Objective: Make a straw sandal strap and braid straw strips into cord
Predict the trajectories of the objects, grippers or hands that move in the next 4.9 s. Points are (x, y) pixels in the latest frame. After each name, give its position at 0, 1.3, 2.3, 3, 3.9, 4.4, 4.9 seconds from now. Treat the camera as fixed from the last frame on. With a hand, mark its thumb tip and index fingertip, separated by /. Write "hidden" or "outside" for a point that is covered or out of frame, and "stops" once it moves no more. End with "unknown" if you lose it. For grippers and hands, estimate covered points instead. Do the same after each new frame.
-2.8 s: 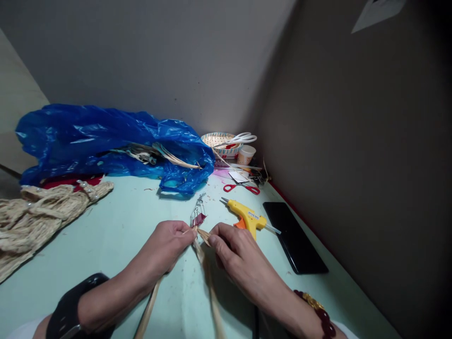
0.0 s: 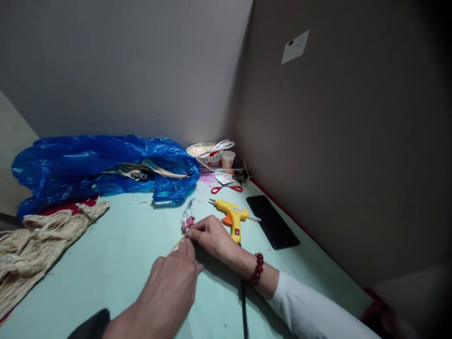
braided straw strips: (179, 243) (185, 247) (186, 239) (185, 237) (188, 237) (181, 243) (194, 242)
right hand: (190, 234)/(196, 247) (192, 234)/(193, 249) (187, 238)/(186, 244) (191, 235)/(188, 246) (183, 237)/(186, 246) (179, 241)/(185, 245) (181, 236)/(187, 246)

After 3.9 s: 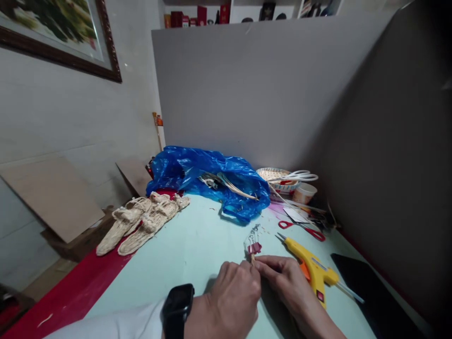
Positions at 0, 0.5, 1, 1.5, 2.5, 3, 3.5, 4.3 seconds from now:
braided straw strips: (253, 263) (245, 265) (260, 273) (254, 271) (254, 268) (253, 270) (253, 271) (253, 267)
left hand: (244, 283)/(253, 282) (261, 289)/(261, 271) (257, 263)/(251, 264) (256, 255)/(253, 267) (260, 261)/(255, 278) (267, 268)/(260, 275) (263, 264)/(261, 267) (255, 263)/(248, 276)
right hand: (251, 261)/(249, 271) (248, 262)/(248, 269) (252, 259)/(253, 272) (253, 261)/(247, 269) (255, 279)/(248, 293) (254, 270)/(253, 270) (259, 265)/(254, 265) (256, 263)/(256, 279)

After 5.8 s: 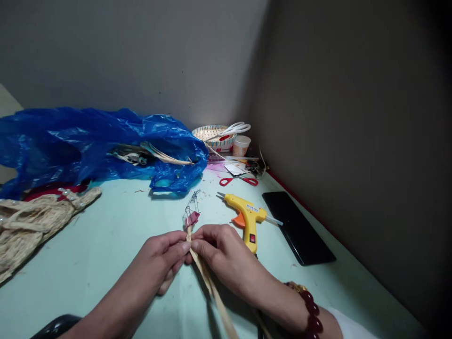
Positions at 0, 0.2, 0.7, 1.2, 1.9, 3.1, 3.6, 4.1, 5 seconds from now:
braided straw strips: (191, 248) (190, 252) (189, 246) (183, 254) (181, 257) (191, 249) (189, 257) (187, 255) (188, 249)
left hand: (199, 241)/(193, 251) (199, 245)/(193, 252) (197, 245)/(192, 264) (199, 250)/(197, 252) (189, 247)/(184, 246) (187, 264)/(189, 275) (198, 251)/(195, 250) (195, 252)/(187, 273) (188, 251)/(189, 279)
right hand: (193, 242)/(188, 255) (200, 243)/(204, 261) (195, 271)/(191, 277) (190, 249)/(192, 242) (185, 245)/(190, 274) (188, 246)/(187, 268) (197, 254)/(199, 278) (186, 277)/(182, 292) (186, 230)/(190, 242)

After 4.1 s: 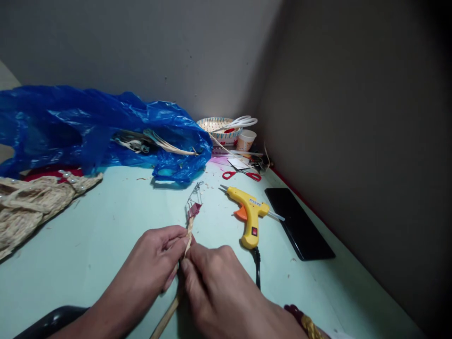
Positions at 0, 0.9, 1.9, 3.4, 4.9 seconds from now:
braided straw strips: (189, 243) (189, 238) (183, 237) (191, 241) (182, 253)
right hand: (188, 264)/(183, 278) (188, 219)/(192, 231) (186, 239)/(178, 252) (191, 241)/(182, 267) (183, 255)/(196, 260)

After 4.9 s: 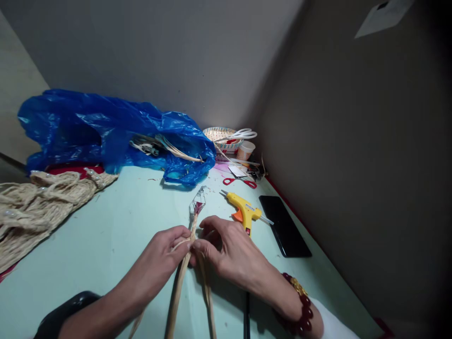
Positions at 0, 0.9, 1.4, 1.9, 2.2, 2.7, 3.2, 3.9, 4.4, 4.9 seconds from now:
braided straw strips: (191, 243) (192, 243) (195, 241) (196, 243) (198, 243) (197, 247) (195, 234) (189, 245) (185, 246) (187, 250)
left hand: (197, 240)/(194, 250) (191, 238)/(189, 246) (192, 265)/(198, 278) (191, 258)/(188, 272) (206, 235)/(199, 248) (207, 250)/(196, 261) (205, 243)/(201, 260) (199, 247)/(195, 227) (192, 247)/(187, 240) (188, 250)/(181, 275)
right hand: (193, 244)/(202, 250) (195, 238)/(200, 261) (195, 243)/(196, 262) (198, 244)/(194, 262) (199, 243)/(204, 263) (206, 259)/(213, 273) (191, 281)/(183, 267) (195, 244)/(188, 241) (190, 244)/(191, 254) (190, 246)/(188, 263)

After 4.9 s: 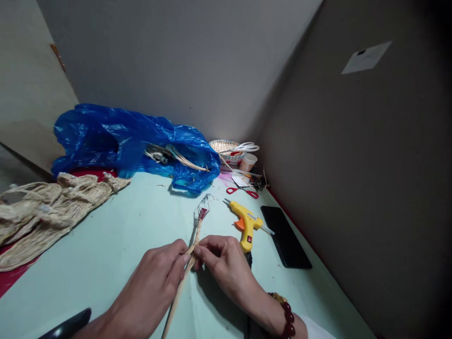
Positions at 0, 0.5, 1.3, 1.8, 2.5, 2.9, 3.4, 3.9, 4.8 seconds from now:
left hand: (194, 251)/(187, 275) (176, 291)/(195, 281) (206, 254)/(202, 261) (204, 251)/(202, 267) (201, 256)/(198, 241) (196, 256)/(193, 259) (186, 287)/(199, 279) (187, 253)/(184, 268) (200, 255)/(192, 275)
right hand: (196, 248)/(193, 265) (195, 257)/(202, 272) (208, 256)/(219, 275) (194, 298)/(187, 290) (197, 255)/(191, 252) (195, 256)/(204, 274) (196, 256)/(194, 276) (195, 257)/(192, 276) (190, 290)/(188, 288)

